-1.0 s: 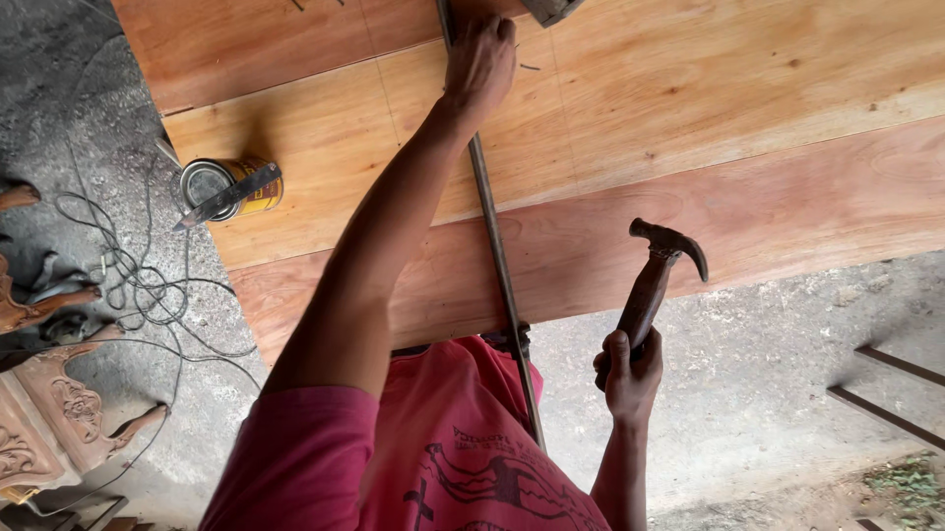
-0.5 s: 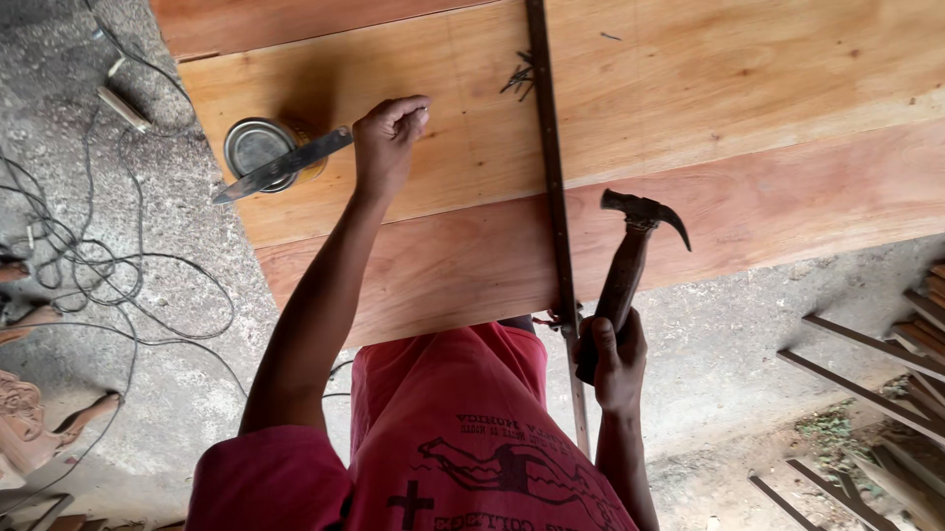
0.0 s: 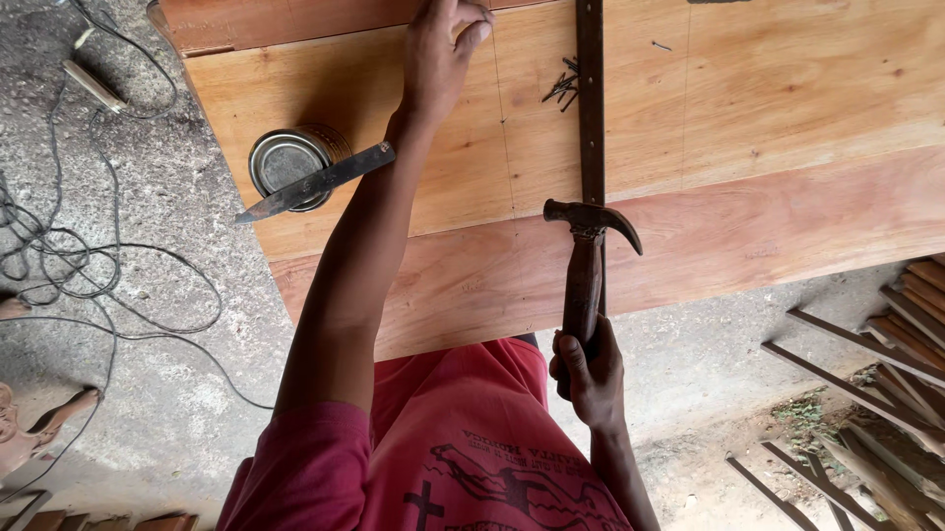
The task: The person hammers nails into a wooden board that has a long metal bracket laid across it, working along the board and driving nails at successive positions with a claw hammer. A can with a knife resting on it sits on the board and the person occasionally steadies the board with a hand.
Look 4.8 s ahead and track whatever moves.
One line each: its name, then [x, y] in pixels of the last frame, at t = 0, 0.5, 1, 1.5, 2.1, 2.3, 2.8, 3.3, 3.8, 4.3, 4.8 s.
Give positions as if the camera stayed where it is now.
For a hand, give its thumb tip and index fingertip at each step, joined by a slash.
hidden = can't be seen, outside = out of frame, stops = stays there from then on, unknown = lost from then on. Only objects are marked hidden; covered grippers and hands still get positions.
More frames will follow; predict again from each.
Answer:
claw hammer with wooden handle: [585, 280] [586, 238] [554, 99] [545, 101] [570, 112] [557, 99] [585, 129] [578, 101] [560, 101] [549, 104] [560, 100]
small metal nail: hidden hidden [492, 15] [497, 16] [499, 31] stops
left hand: [486, 24]/outside [487, 28]/outside [497, 30]/outside [492, 28]/outside [475, 56]/[463, 14] [474, 53]/[462, 13] [473, 52]/[465, 7] [506, 42]/[490, 34] [480, 52]/[477, 12] [493, 34]/[489, 31] [469, 38]/[469, 16]
right hand: [568, 337]/[570, 322] [566, 300]/[570, 287] [542, 169]/[575, 130] [540, 165]/[574, 122] [544, 171]/[580, 141] [542, 168]/[576, 137] [550, 194]/[577, 179] [563, 176]/[579, 163] [547, 169]/[576, 137] [542, 165]/[565, 147] [544, 154]/[569, 136]

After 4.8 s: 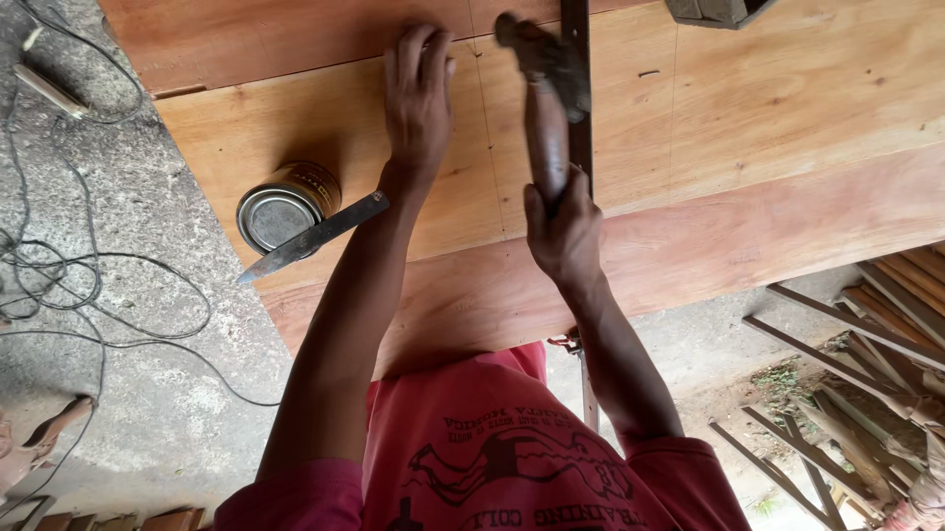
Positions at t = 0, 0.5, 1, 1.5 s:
left hand: [451, 57]/[450, 37] [437, 66]/[444, 37] [434, 61]/[442, 26] [430, 59]/[438, 26]
right hand: [533, 180]/[556, 161] [526, 186]/[548, 171] [536, 183]/[548, 181] [523, 190]/[527, 198]

